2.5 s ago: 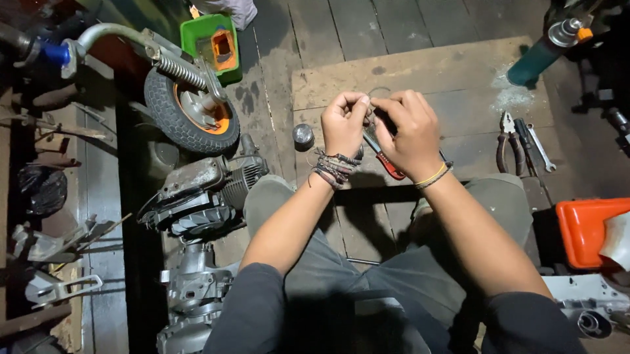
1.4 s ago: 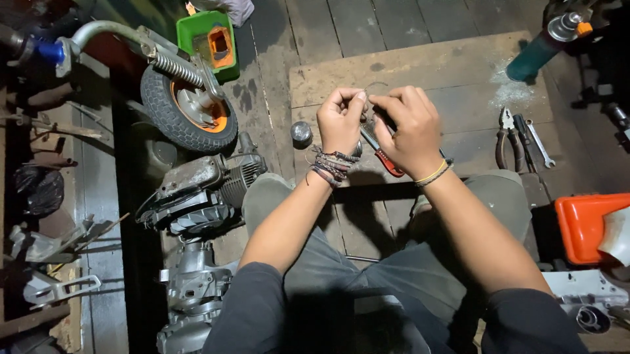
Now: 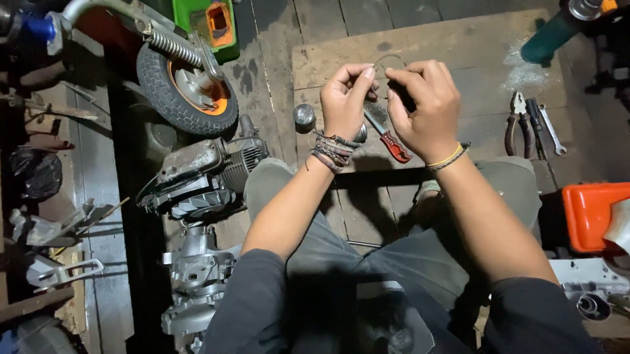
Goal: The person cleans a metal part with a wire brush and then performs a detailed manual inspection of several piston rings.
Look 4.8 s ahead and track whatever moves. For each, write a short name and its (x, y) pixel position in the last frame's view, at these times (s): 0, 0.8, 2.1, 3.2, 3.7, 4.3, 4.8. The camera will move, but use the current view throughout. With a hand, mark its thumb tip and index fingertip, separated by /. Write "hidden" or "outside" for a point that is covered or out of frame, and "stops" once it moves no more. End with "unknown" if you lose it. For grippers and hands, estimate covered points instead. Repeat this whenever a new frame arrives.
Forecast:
thin metal piston ring: (391, 69) (389, 69) (405, 66) stops
left hand: (369, 74)/(373, 71) (370, 73)/(372, 69) (375, 80)/(380, 68) stops
right hand: (392, 91)/(389, 73) (401, 81)/(397, 66) (405, 84)/(404, 67) (395, 85)/(391, 73) (396, 83)/(393, 72) (403, 86)/(402, 70) (403, 86)/(404, 69)

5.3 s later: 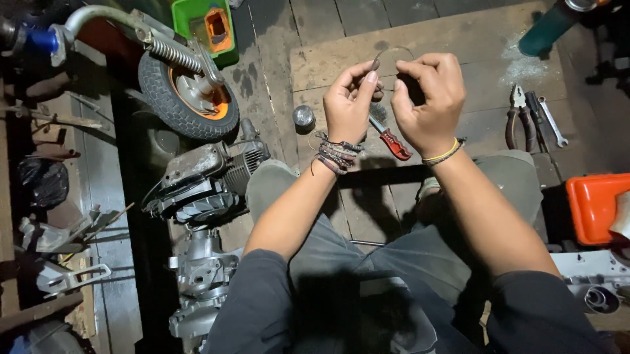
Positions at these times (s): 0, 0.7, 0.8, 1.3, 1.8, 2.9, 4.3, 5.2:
right hand: (400, 83)/(400, 66) (391, 85)/(387, 74) (400, 83)/(398, 68) (391, 88)/(389, 74) (390, 89)/(387, 74) (396, 86)/(392, 72) (396, 88)/(393, 74) (392, 85)/(388, 74)

